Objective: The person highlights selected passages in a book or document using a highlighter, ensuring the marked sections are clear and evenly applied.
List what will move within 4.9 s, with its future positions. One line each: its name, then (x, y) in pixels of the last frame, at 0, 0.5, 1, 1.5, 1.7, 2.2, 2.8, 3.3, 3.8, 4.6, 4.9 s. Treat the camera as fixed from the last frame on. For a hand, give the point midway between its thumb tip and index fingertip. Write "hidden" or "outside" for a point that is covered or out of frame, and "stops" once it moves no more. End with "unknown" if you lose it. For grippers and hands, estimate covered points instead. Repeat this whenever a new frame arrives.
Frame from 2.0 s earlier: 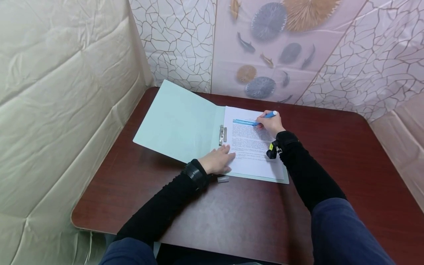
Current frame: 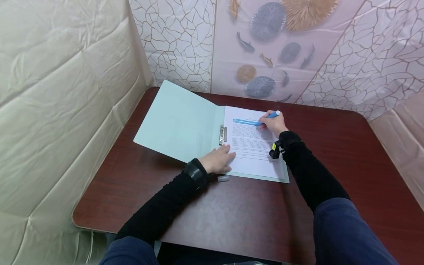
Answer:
blue highlighter: (268, 118) (269, 118) (270, 118) (271, 119) (272, 118) (272, 118) (275, 119) (274, 117) (262, 117) (255, 120) (258, 119)
right hand: (264, 120) (265, 120) (266, 121) (267, 121) (267, 121) (268, 121) (270, 118) (269, 116) (258, 115) (250, 118) (254, 118)

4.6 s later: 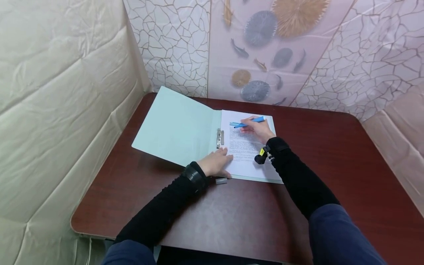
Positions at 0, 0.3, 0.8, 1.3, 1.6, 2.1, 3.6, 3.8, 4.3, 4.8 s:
blue highlighter: (250, 122) (254, 122) (274, 119) (287, 122) (295, 118) (307, 119) (264, 118) (256, 119) (250, 119) (245, 120)
printed paper page: (250, 144) (250, 144) (250, 144) (252, 142) (251, 136) (242, 126) (201, 133) stops
left hand: (237, 166) (237, 166) (239, 166) (240, 167) (241, 160) (235, 138) (234, 153) (233, 153) unknown
right hand: (246, 121) (249, 120) (269, 117) (282, 118) (292, 114) (304, 114) (261, 116) (254, 116) (247, 117) (241, 118)

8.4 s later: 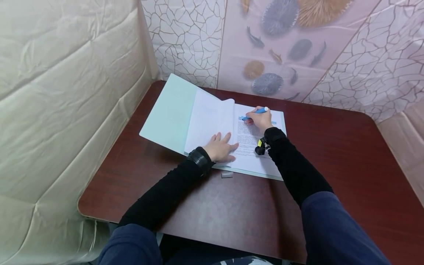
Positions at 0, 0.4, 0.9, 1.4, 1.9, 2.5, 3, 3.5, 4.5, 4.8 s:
blue highlighter: (256, 114) (257, 114) (258, 114) (259, 114) (260, 115) (262, 115) (262, 115) (263, 114) stops
right hand: (252, 114) (253, 114) (254, 115) (256, 115) (257, 115) (257, 115) (258, 115) (259, 116) stops

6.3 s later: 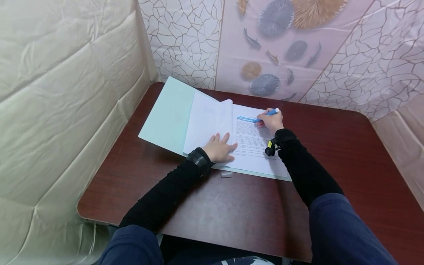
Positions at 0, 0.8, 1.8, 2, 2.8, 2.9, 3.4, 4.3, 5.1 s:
blue highlighter: (267, 116) (268, 116) (270, 116) (271, 116) (272, 116) (272, 116) (272, 117) (275, 117) (276, 117)
right hand: (263, 116) (265, 117) (266, 117) (266, 117) (268, 117) (267, 117) (268, 117) (271, 118) (272, 118)

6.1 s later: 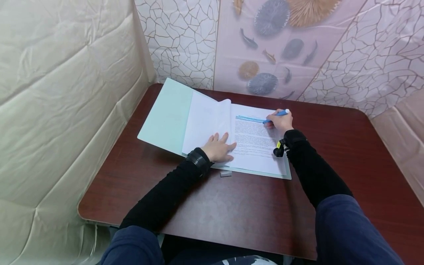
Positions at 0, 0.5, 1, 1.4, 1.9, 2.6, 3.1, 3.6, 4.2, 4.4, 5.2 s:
blue highlighter: (277, 116) (279, 116) (280, 117) (281, 117) (281, 116) (283, 117) (284, 117) (285, 117) (286, 118) (290, 115) (273, 109)
right hand: (272, 118) (274, 117) (275, 118) (276, 118) (277, 118) (278, 118) (279, 118) (280, 118) (281, 118) (284, 113) (269, 108)

